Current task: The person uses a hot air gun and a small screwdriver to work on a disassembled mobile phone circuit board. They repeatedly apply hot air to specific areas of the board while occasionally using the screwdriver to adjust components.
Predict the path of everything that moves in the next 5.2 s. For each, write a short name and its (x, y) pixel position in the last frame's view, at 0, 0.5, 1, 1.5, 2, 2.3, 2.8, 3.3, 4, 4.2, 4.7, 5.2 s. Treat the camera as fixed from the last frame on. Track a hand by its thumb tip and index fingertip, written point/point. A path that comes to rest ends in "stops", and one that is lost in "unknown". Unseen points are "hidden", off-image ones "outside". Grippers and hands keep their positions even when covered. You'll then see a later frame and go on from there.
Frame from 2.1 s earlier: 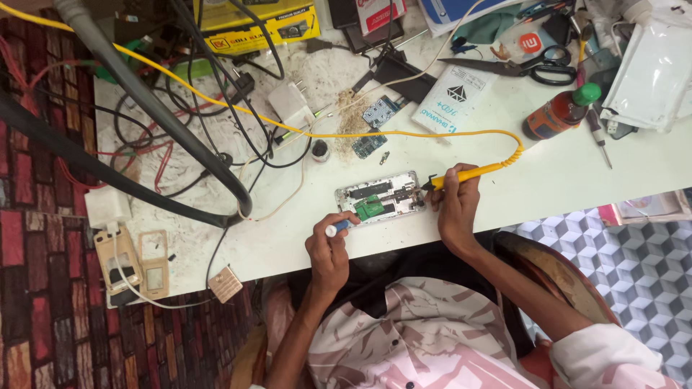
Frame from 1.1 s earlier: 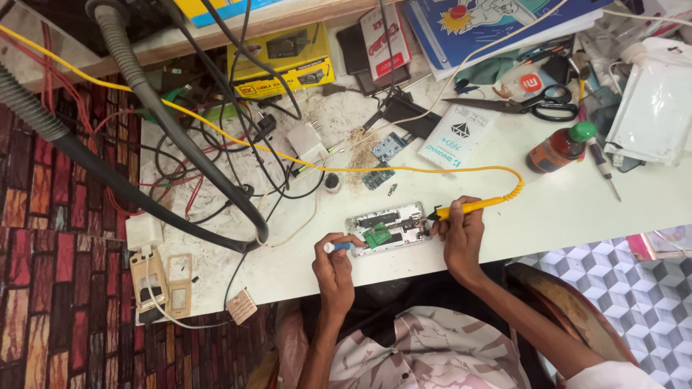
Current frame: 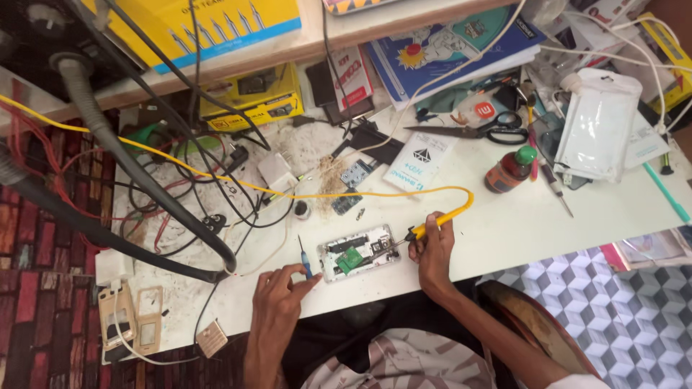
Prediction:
yellow soldering iron: (419, 231) (426, 229) (433, 226) (433, 222) (433, 222) (432, 224) (434, 224) (429, 215) (437, 215) (441, 215) (433, 218) (437, 208)
small blue screwdriver: (306, 265) (306, 265) (306, 265) (306, 265) (306, 265) (306, 265) (306, 265) (306, 265) (306, 265) (306, 265) (311, 262) (328, 268)
left hand: (297, 290)/(317, 275) (341, 276)/(338, 255) (367, 259)/(355, 245) (363, 255)/(358, 249) (335, 247)/(320, 243) (345, 269)/(323, 255) (362, 276)/(346, 239) (324, 283)/(305, 276) (307, 284)/(321, 260) (308, 279)/(322, 260) (293, 264)/(299, 251) (324, 268)/(329, 258)
right hand: (432, 215)/(426, 221) (440, 209)/(436, 224) (444, 206)/(442, 225) (443, 203)/(442, 219) (444, 203)/(442, 220) (444, 206)/(441, 221) (445, 206)/(440, 221) (438, 197)/(437, 213) (445, 194)/(439, 206) (448, 194)/(440, 204) (446, 197)/(437, 209) (447, 185)/(438, 196)

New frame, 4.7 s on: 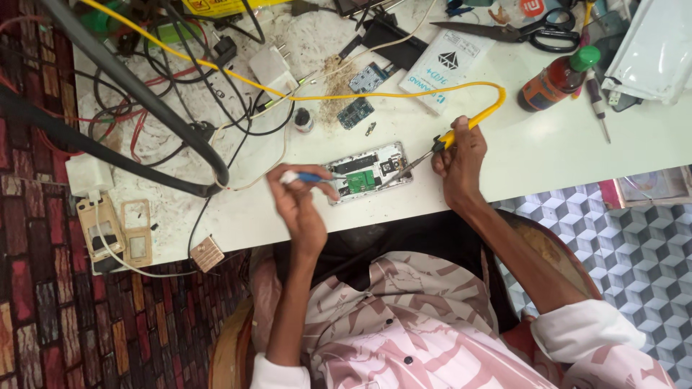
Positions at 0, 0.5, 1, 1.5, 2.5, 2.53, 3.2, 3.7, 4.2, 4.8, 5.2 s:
yellow soldering iron: (446, 140) (453, 129) (462, 133) (465, 124) (467, 118) (467, 118) (466, 119) (464, 119) (463, 119) (464, 118) (443, 131)
small blue screwdriver: (316, 177) (336, 186) (333, 185) (328, 186) (317, 194) (320, 195) (301, 248) (289, 214) (303, 200) (322, 179) (310, 179)
left hand: (292, 181)/(298, 169) (326, 188)/(330, 178) (322, 186)/(325, 174) (319, 186)/(324, 179) (326, 201)/(333, 179) (328, 203)/(337, 181) (325, 238)/(326, 203) (315, 213)/(321, 184) (341, 196)/(348, 176) (319, 175)/(328, 160) (297, 176)/(315, 165)
right hand: (464, 117)/(451, 131) (469, 102)/(456, 116) (470, 107)/(464, 117) (486, 101)/(468, 110) (489, 103)/(466, 108) (489, 103)/(466, 109) (489, 102)/(465, 109) (486, 103)/(464, 109) (487, 100)/(465, 107) (482, 101)/(464, 109) (458, 111)/(449, 118)

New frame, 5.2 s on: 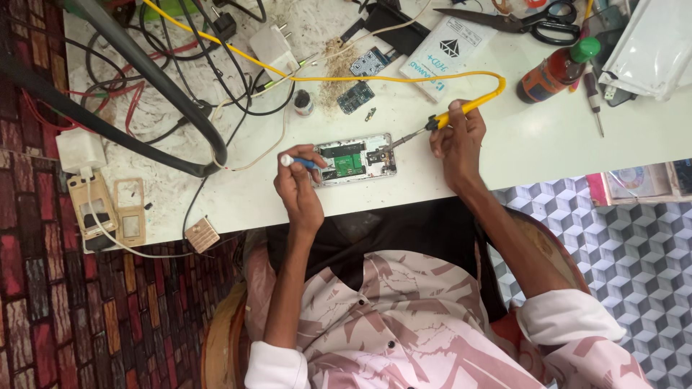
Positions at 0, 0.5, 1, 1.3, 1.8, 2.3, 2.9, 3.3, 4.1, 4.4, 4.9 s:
small blue screwdriver: (307, 163) (308, 173) (303, 174) (306, 173) (301, 176) (303, 177) (305, 180) (307, 177) (304, 180) (307, 181) (315, 191)
left hand: (294, 160)/(312, 150) (302, 172)/(318, 160) (295, 173)/(312, 164) (293, 174)/(312, 165) (289, 177)/(306, 168) (292, 178)/(309, 170) (291, 180)/(309, 173) (294, 179)/(313, 171) (291, 181)/(310, 175) (296, 182)/(313, 175) (313, 191)/(321, 182)
right hand: (456, 101)/(447, 108) (450, 112)/(445, 118) (453, 111)/(447, 114) (455, 110)/(449, 112) (452, 108)/(444, 112) (455, 107)/(448, 113) (458, 107)/(449, 111) (460, 106)/(451, 110) (456, 106)/(449, 111) (453, 106)/(446, 111) (445, 112)/(440, 116)

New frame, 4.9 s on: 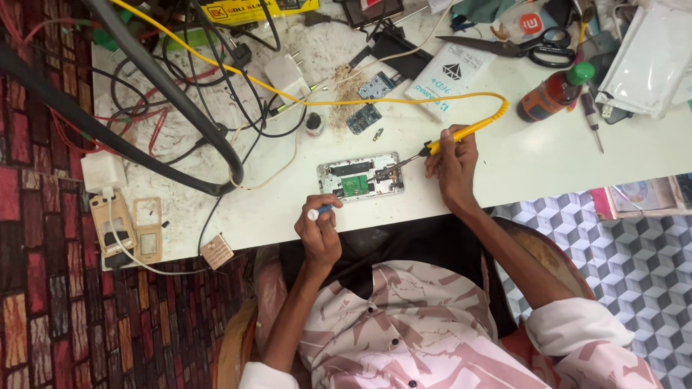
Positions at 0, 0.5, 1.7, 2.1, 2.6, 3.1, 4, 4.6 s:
yellow soldering iron: (436, 147) (435, 150) (438, 147) (438, 147) (436, 152) (415, 160) (371, 159) (404, 135)
small blue screwdriver: (324, 209) (322, 210) (325, 213) (326, 213) (327, 214) (322, 206) (337, 227) (246, 178)
left hand: (323, 208)/(331, 200) (322, 211)/(330, 199) (328, 216)/(336, 201) (328, 217)/(337, 202) (330, 218)/(337, 202) (323, 205)/(337, 195) (346, 221)/(355, 212) (317, 203)/(338, 180)
right hand: (449, 131)/(444, 134) (449, 132)/(444, 135) (452, 131)/(446, 134) (452, 129)/(447, 133) (449, 136)/(449, 138) (413, 153)/(421, 152) (354, 157)/(364, 154) (387, 132)/(396, 132)

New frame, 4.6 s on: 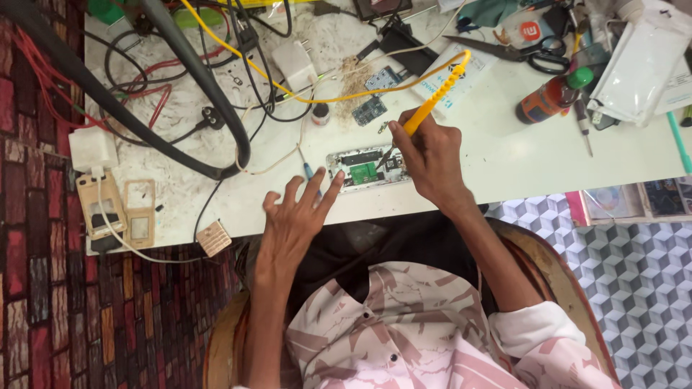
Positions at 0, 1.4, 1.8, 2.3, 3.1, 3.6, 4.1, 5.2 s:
yellow soldering iron: (409, 130) (449, 145) (460, 142) (446, 142) (443, 147) (439, 143) (443, 146) (440, 151)
small blue screwdriver: (307, 169) (307, 169) (307, 169) (307, 169) (266, 203) (320, 188) (316, 179) (331, 183)
left hand: (316, 194)/(340, 172) (496, 325)/(458, 199) (471, 344)/(445, 237) (261, 217)/(241, 202) (261, 224)/(255, 232) (283, 183)/(295, 179) (292, 172)/(297, 168) (323, 173)/(311, 173)
right hand: (392, 126)/(400, 126) (468, 126)/(459, 132) (482, 123)/(465, 131) (462, 122)/(449, 132) (460, 126)/(446, 140) (456, 121)/(443, 134) (465, 129)/(451, 137) (459, 133)/(447, 143)

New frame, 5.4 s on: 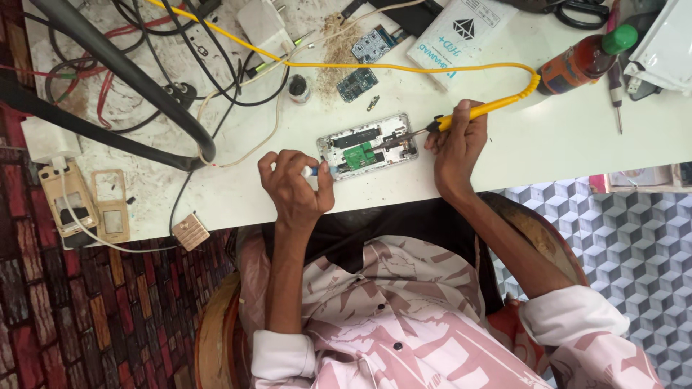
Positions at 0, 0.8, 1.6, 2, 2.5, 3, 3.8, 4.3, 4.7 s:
small blue screwdriver: (319, 171) (309, 158) (314, 156) (318, 157) (322, 158) (319, 160) (321, 180) (331, 175) (320, 165)
small green circuit board: (359, 156) (360, 154) (359, 154) (359, 154) (359, 154) (359, 154) (351, 141) (355, 156) (354, 159)
left hand: (322, 161)/(309, 160) (303, 146)/(284, 140) (307, 156)/(292, 141) (313, 156)/(298, 140) (316, 157)/(302, 139) (317, 155)/(302, 137) (324, 180)/(301, 174) (333, 173)/(320, 152) (324, 165)/(310, 139)
right hand: (468, 104)/(453, 111) (475, 98)/(458, 109) (468, 102)/(452, 108) (472, 101)/(454, 111) (469, 102)/(454, 110) (475, 102)/(457, 112) (481, 101)/(463, 108) (473, 104)/(456, 110) (468, 106)/(454, 112)

